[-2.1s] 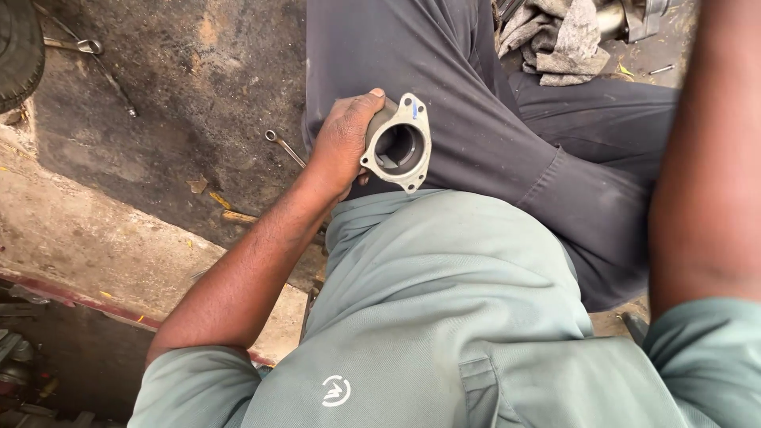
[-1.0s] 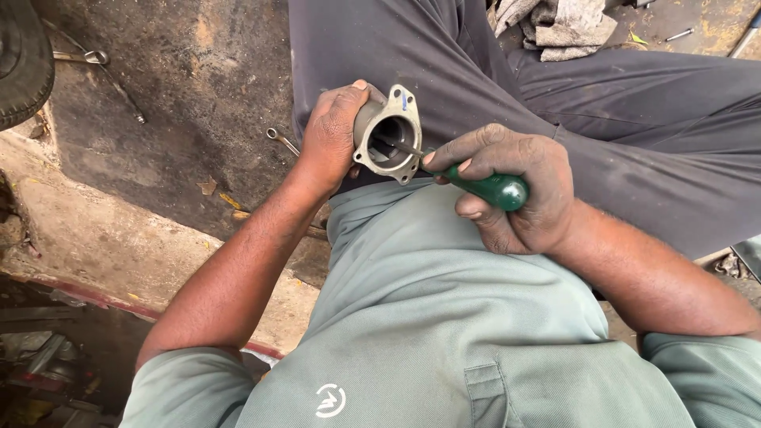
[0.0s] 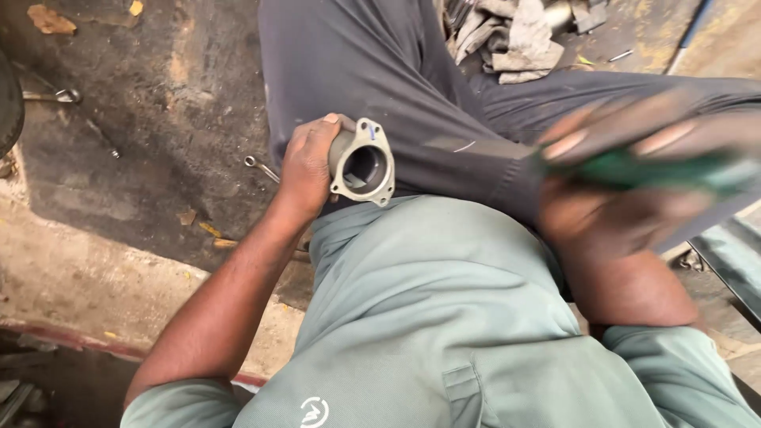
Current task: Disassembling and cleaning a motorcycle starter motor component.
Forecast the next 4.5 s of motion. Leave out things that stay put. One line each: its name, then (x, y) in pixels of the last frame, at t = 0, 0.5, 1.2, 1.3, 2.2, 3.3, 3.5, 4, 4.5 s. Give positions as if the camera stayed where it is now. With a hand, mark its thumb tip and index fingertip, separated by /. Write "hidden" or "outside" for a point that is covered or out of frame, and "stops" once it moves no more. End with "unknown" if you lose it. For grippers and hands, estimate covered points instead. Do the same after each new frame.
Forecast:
flanged metal starter motor housing: (360, 163) (347, 145) (343, 125) (338, 119) (332, 129) (335, 109) stops
green-handled screwdriver: (601, 164) (532, 45) outside outside outside outside outside outside hidden
starter motor armature: hidden hidden outside (541, 15) (336, 169) (339, 138) (342, 140) (336, 133) (334, 151)
left hand: (331, 112)/(361, 140) (313, 95)/(342, 114) (318, 84)/(335, 114) (315, 80)/(333, 104) (305, 90)/(337, 107) (302, 80)/(334, 101) (301, 81)/(334, 98) (295, 77)/(331, 96) (294, 83)/(330, 97)

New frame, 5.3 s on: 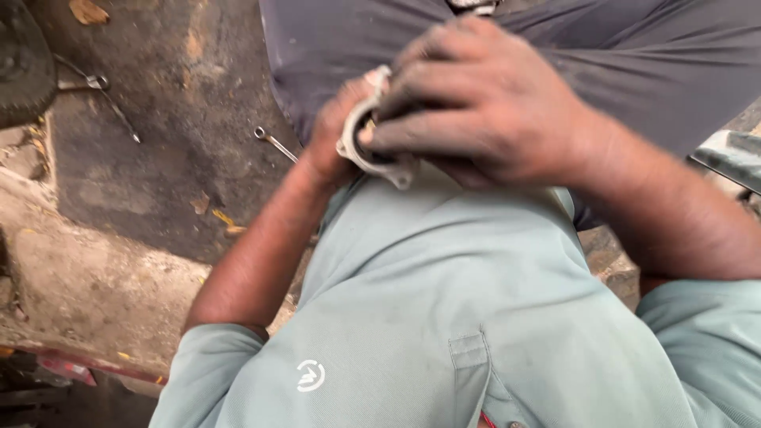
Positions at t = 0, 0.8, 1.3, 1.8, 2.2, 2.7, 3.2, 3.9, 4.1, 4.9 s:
flanged metal starter motor housing: (372, 133) (401, 137) (403, 134) (400, 126) (399, 131) (397, 130) (402, 124) (402, 119) (397, 104) (385, 115)
starter motor armature: (372, 132) (400, 132) (401, 130) (401, 127) (399, 133) (396, 133) (401, 128) (398, 125) (394, 114) (381, 129)
left hand: (364, 70)/(400, 84) (393, 78)/(421, 107) (391, 78)/(416, 114) (386, 78)/(413, 104) (381, 79)/(414, 90) (381, 81)/(416, 92) (385, 81)/(420, 100) (381, 78)/(418, 97) (372, 68)/(413, 100) (367, 67)/(401, 80)
right hand: (403, 157)/(371, 133) (407, 157)/(412, 135) (406, 150)/(414, 131) (403, 157)/(425, 127) (407, 158)/(392, 134) (407, 169)/(399, 138) (408, 167)/(411, 135) (406, 163)/(408, 127) (404, 144)/(402, 114) (387, 166)/(393, 145)

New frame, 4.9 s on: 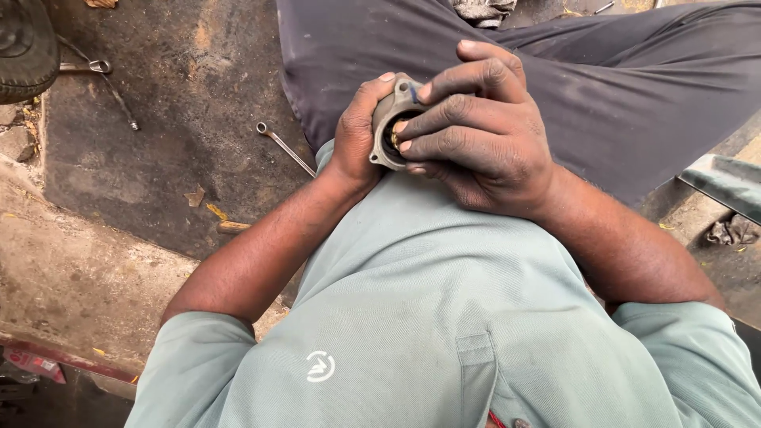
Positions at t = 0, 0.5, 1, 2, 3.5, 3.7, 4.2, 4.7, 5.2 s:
flanged metal starter motor housing: (395, 125) (398, 123) (400, 121) (392, 100) (375, 159) (374, 161) (373, 154) (383, 156) (382, 169)
starter motor armature: (398, 136) (401, 134) (403, 124) (408, 105) (614, 76) (602, 70) (590, 94) (595, 99) (594, 106)
left hand: (381, 78)/(412, 93) (381, 75)/(414, 93) (384, 74)/(414, 88) (357, 63)/(386, 82) (347, 118)/(373, 135) (357, 124)/(379, 145) (358, 117)/(384, 145) (361, 116)/(389, 141) (367, 123)/(391, 145)
right hand: (401, 171)/(409, 152) (404, 170)/(403, 144) (406, 157)/(404, 134) (412, 118)/(419, 95) (664, 34)/(610, 69) (643, 29)/(598, 66) (631, 44)/(586, 85) (635, 43)/(589, 88) (634, 51)/(587, 91)

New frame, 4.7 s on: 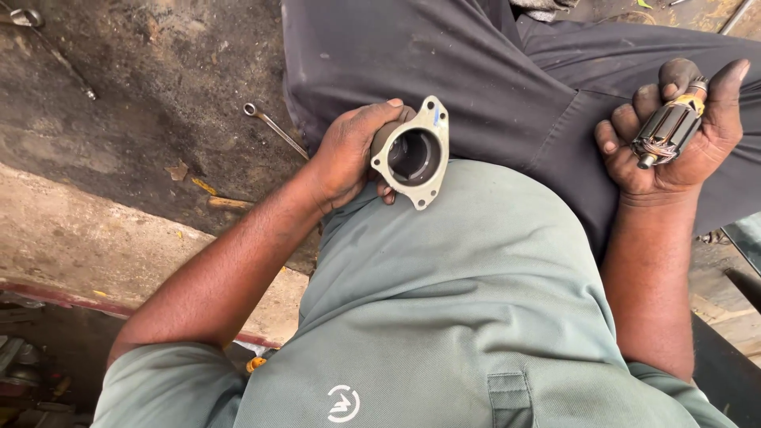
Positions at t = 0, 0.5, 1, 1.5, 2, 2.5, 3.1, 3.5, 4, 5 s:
flanged metal starter motor housing: (410, 155) (405, 169) (394, 181) (388, 164) (401, 141) (391, 121) (402, 103) (398, 107) (397, 116) (395, 131)
starter motor armature: (671, 127) (666, 137) (662, 138) (663, 134) (656, 124) (627, 99) (585, 110) (444, 141) (426, 146) (574, 101)
left hand: (394, 101)/(420, 136) (400, 109)/(421, 138) (403, 118)/(420, 151) (397, 108)/(415, 138) (395, 92)/(417, 123) (389, 73)/(405, 101) (393, 58)/(409, 91) (385, 63)/(406, 89) (386, 72)/(406, 95) (384, 78)/(408, 96)
right hand: (751, 71)/(671, 114) (744, 82)/(667, 120) (739, 87)/(664, 120) (741, 83)/(664, 117) (730, 71)/(658, 108) (713, 50)/(644, 73) (687, 71)/(617, 84) (470, 134)/(478, 103) (446, 137)/(456, 114) (684, 55)/(605, 65)

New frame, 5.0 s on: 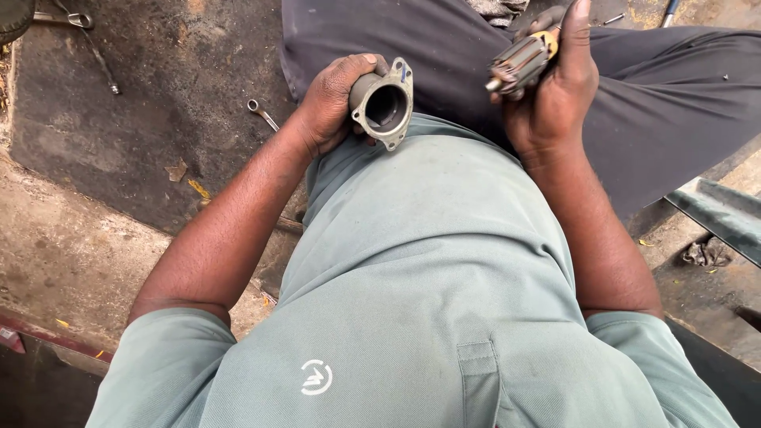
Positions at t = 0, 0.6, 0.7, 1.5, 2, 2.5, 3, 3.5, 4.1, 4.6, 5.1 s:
flanged metal starter motor housing: (382, 105) (375, 90) (375, 88) (374, 78) (375, 82) (386, 71) (370, 60) (354, 48) (368, 40) outside hidden
starter motor armature: (523, 62) (386, 92) (386, 90) (387, 83) (389, 86) (402, 72) (374, 55) (358, 48) (376, 32) outside hidden
dirty grey rag: (497, 10) (497, 10) (497, 10) (497, 10) (497, 10) (497, 10) (497, 10) outside outside outside outside
left hand: (370, 55)/(391, 76) (363, 46)/(388, 74) (362, 46)/(387, 76) (361, 42)/(386, 66) (364, 40)/(387, 64) (358, 35)/(381, 64) (343, 18)/(375, 49) (333, 13)/(359, 42) (345, 5)/(374, 37) outside unknown
right hand: (595, 9)/(541, 28) (398, 96)/(421, 76) (396, 95)/(419, 77) (398, 104)/(411, 78) (411, 95)/(414, 82) (420, 78)/(431, 67) outside outside outside unknown

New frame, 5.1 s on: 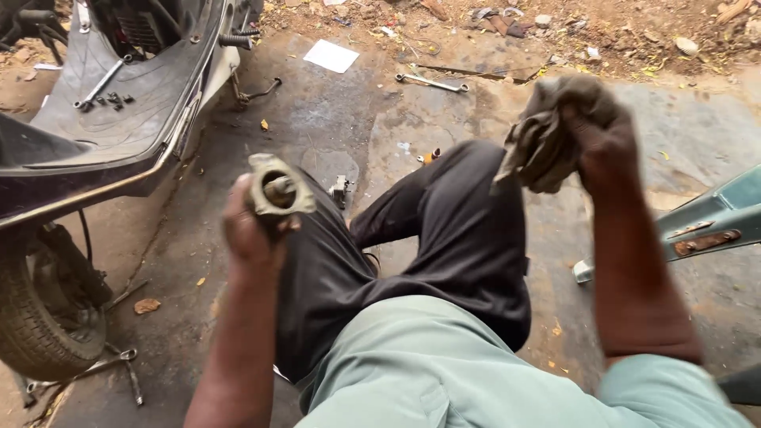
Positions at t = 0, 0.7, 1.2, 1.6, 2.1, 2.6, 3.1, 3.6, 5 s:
flanged metal starter motor housing: (277, 194) (349, 152) (373, 151) (388, 151) (410, 161) (410, 159) (402, 149) (393, 167) (351, 151)
starter motor armature: (281, 189) hidden hidden hidden hidden hidden hidden hidden (460, 157)
dirty grey rag: (551, 131) (458, 106) (450, 81) (457, 66) (414, 80) (416, 103) (417, 94) (420, 104) (457, 129)
left hand: (242, 175)/(273, 171) (333, 131)/(348, 140) unknown
right hand: (565, 103)/(560, 103) (400, 160)/(402, 128) (399, 149)/(400, 109) (419, 162)/(426, 134) (427, 164)/(433, 138) (431, 159)/(432, 150) (418, 157)/(425, 151) (426, 163)/(432, 156) (482, 187)/(482, 167)

